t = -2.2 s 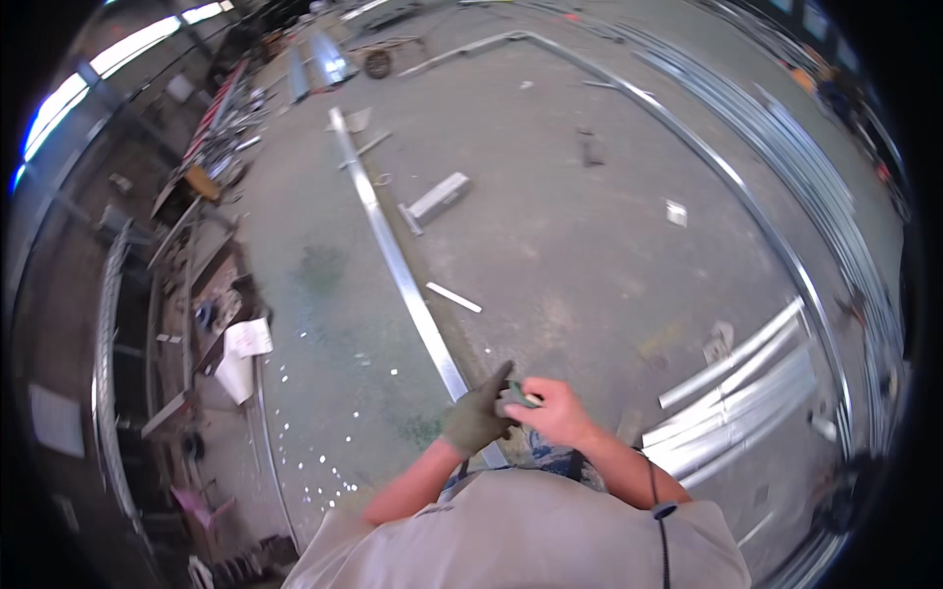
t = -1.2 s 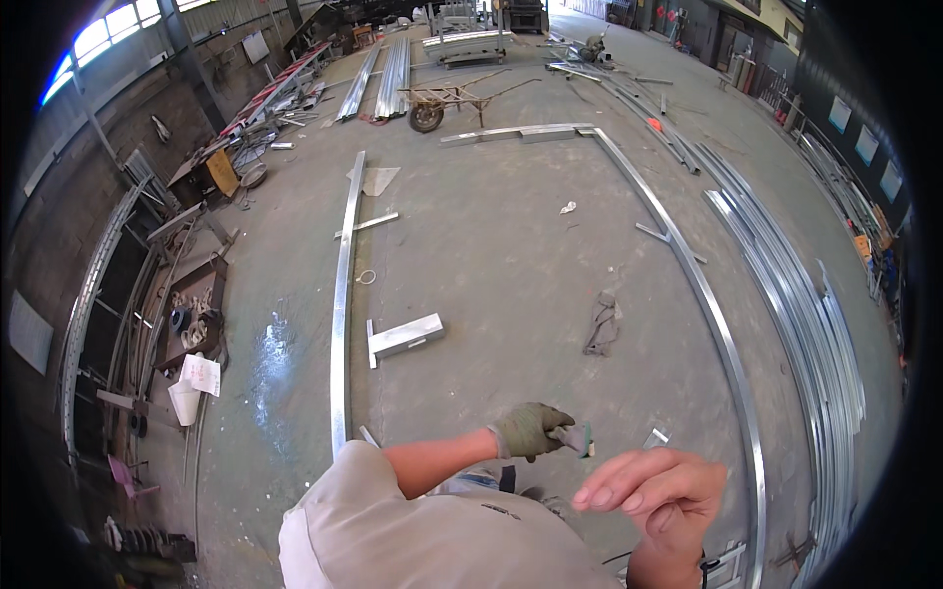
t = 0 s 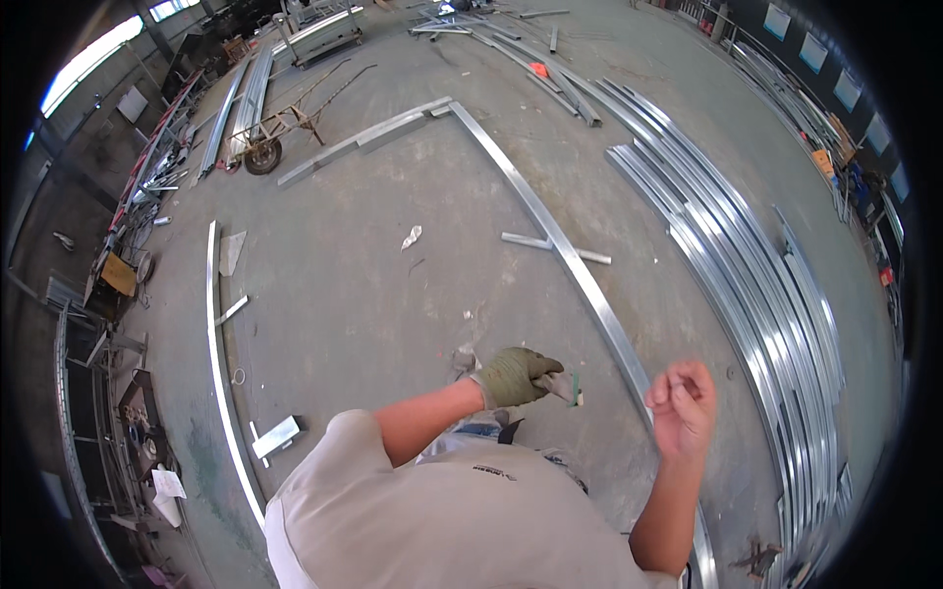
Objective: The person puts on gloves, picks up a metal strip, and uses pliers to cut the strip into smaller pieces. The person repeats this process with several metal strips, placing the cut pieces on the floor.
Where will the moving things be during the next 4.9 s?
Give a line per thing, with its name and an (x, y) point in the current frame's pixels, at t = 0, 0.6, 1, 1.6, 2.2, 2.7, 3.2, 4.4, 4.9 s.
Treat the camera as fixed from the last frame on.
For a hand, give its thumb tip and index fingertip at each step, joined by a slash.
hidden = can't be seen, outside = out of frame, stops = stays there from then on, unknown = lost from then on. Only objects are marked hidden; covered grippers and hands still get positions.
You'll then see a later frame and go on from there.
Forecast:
olive green work glove: (561, 386) (637, 275) (657, 223) (682, 160) (714, 134) (750, 117) (758, 116) (752, 76) (745, 51)
left hand: (544, 389)/(560, 370) (620, 272)/(634, 256) (650, 229)/(655, 212) (679, 161)/(682, 157) (712, 138)/(716, 132) (750, 118)/(750, 120) (758, 115)/(757, 116) (754, 78)/(751, 78) (747, 53)/(746, 52)
right hand: (677, 392)/(681, 368) (706, 297)/(710, 289) (701, 275)/(698, 275) (722, 223)/(719, 228) (718, 270)/(718, 276) (745, 198)/(744, 201) (782, 200)/(779, 199) (802, 101)/(802, 102) unknown

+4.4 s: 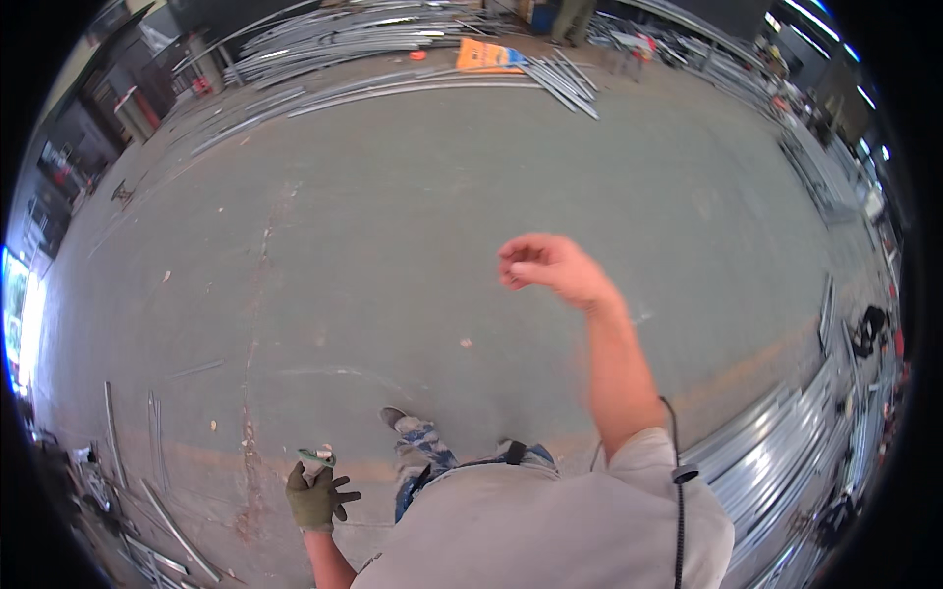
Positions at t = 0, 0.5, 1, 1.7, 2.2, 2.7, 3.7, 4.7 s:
olive green work glove: (315, 459) (190, 323) (167, 312) (144, 258) (136, 234) (138, 215) (117, 189) (108, 174)
left hand: (329, 467)/(320, 457) (197, 327)/(193, 315) (172, 316)/(171, 310) (150, 271)/(149, 268) (137, 233)/(139, 233) (138, 214)/(140, 214) (118, 189)/(119, 191) (106, 173)/(108, 174)

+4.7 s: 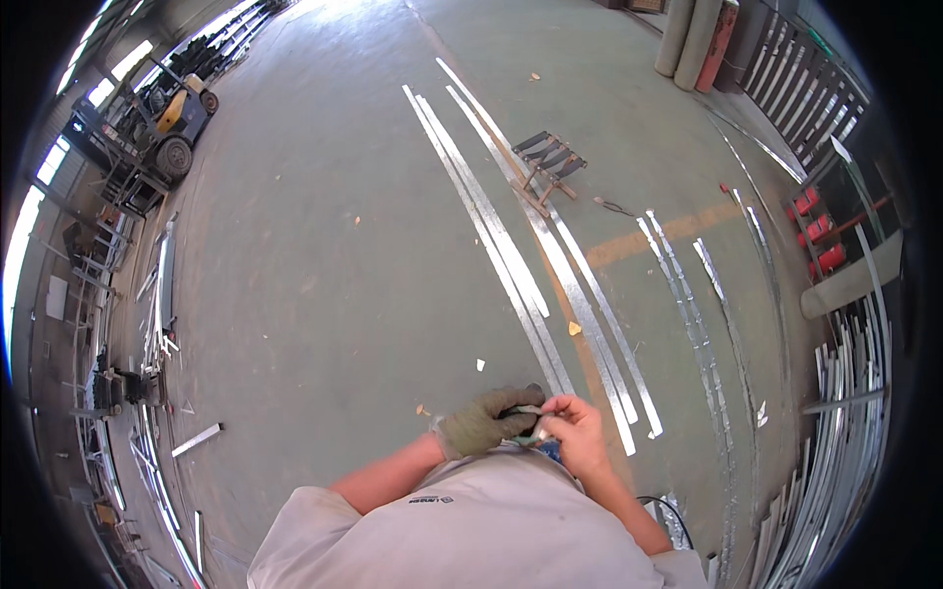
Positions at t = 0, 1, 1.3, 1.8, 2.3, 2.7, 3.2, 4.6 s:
olive green work glove: (530, 423) (645, 161) (630, 124) (679, 83) (712, 76) (729, 71) (771, 92) hidden
left hand: (529, 415)/(539, 400) (648, 154)/(651, 164) (663, 126)/(662, 126) (691, 95)/(697, 92) (714, 78)/(720, 78) (731, 78)/(735, 81) (773, 92)/(775, 95) (822, 141)/(820, 144)
right hand: (544, 419)/(543, 410) (645, 157)/(645, 152) (654, 160)/(655, 159) (691, 103)/(685, 96) (701, 79)/(701, 73) (722, 69)/(722, 65) (764, 87)/(766, 93) (811, 136)/(808, 138)

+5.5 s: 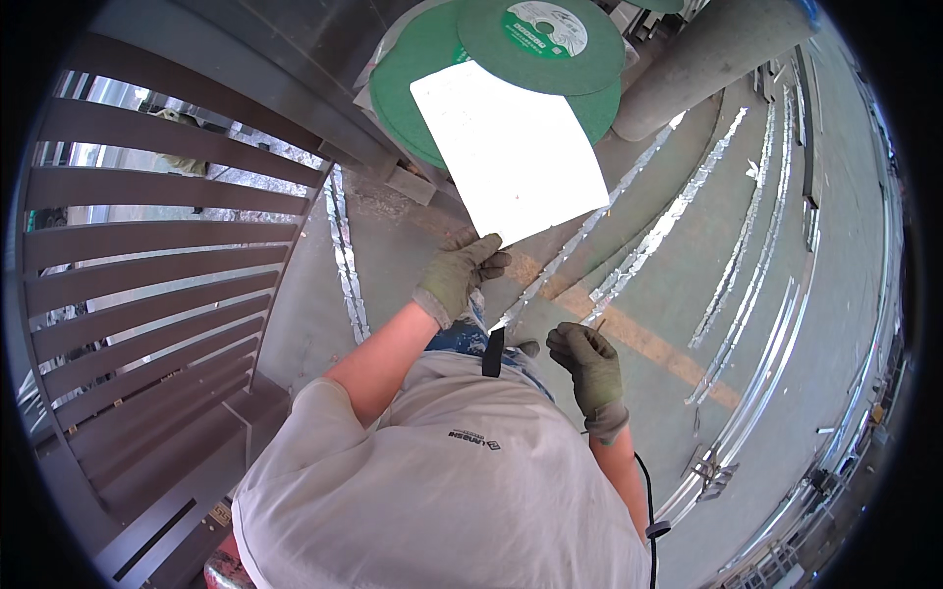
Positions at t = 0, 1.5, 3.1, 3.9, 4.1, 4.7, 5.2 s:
left hand: (490, 241)/(496, 234) (490, 254)/(498, 245) (665, 483)/(664, 473) (710, 514)/(707, 507) (714, 513)/(713, 504) (716, 515)/(715, 507) (713, 486)/(709, 479)
right hand: (574, 330)/(562, 327) (569, 357)/(557, 351) (628, 557)/(629, 547) outside/(551, 587) (580, 560)/(577, 557) (676, 534)/(670, 531) (678, 498)/(667, 500)

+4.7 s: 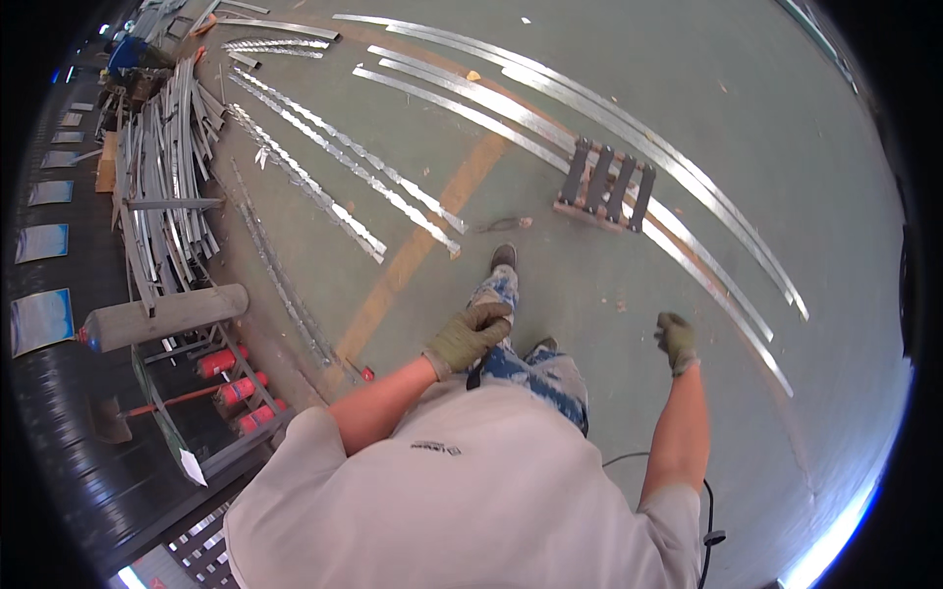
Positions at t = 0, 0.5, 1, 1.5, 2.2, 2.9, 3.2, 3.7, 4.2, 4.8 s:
wooden folding stool with dark straps: (606, 187) (606, 187) (598, 186) (599, 258) (612, 264) (546, 303) (536, 328) (553, 321) (544, 313) (544, 313)
left hand: (505, 326)/(507, 312) (495, 288)/(493, 286) (510, 302)/(507, 300) (521, 301)/(515, 301) (523, 305)/(520, 304) (523, 308)/(520, 309) (523, 313)/(519, 314) (530, 300)/(526, 296) (473, 370)/(468, 370) (477, 312)/(474, 310)
right hand: (660, 313)/(659, 314) (633, 259)/(645, 267) (606, 230)/(605, 236) (575, 311)/(571, 313) (603, 267)/(617, 255) (545, 314)/(541, 300) (535, 344)/(531, 330) (565, 323)/(567, 318) (640, 247)/(633, 241) (600, 269)/(603, 264)

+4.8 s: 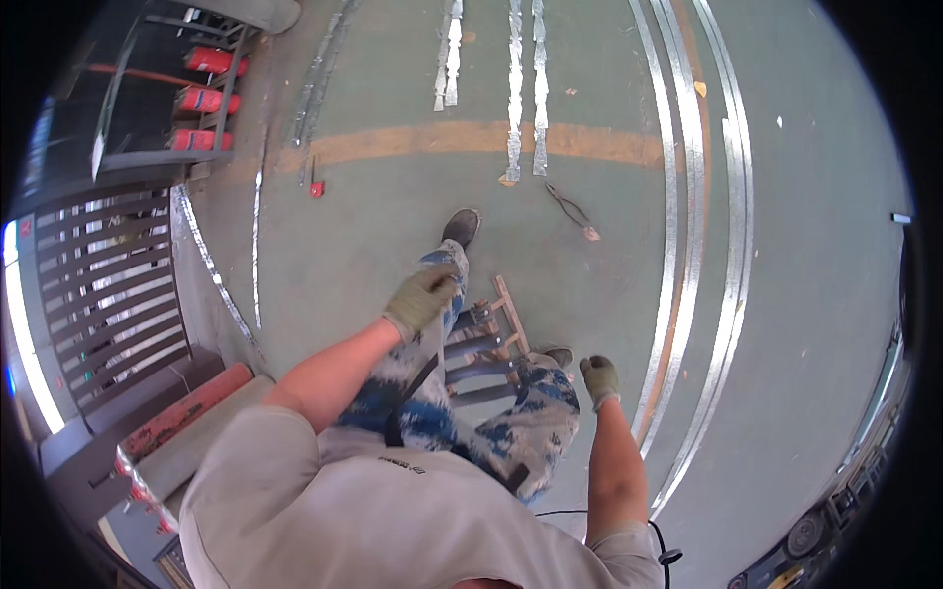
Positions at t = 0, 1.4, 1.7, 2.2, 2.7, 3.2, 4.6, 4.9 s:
dark metal cutting pliers: (572, 211) (589, 295) (592, 350) (616, 393) (615, 417) (597, 440) (613, 465) (618, 463)
long flat galvanized metal strip: (670, 221) (670, 221) (670, 221) (670, 221) (670, 221) (670, 221) (631, 329) (635, 331)
left hand: (454, 287)/(453, 275) (605, 244)/(605, 228) (635, 328)/(638, 324) (668, 371)/(693, 344) (487, 278)/(489, 267) (484, 277)/(482, 265) (638, 309)/(652, 314) (638, 313)/(647, 319)
right hand: (583, 359)/(590, 356) (586, 303)/(579, 293) (594, 344)/(583, 330) (621, 385)/(604, 368) (619, 404)/(612, 389) (593, 425)/(590, 411) (593, 454)/(589, 441) (598, 453)/(592, 440)

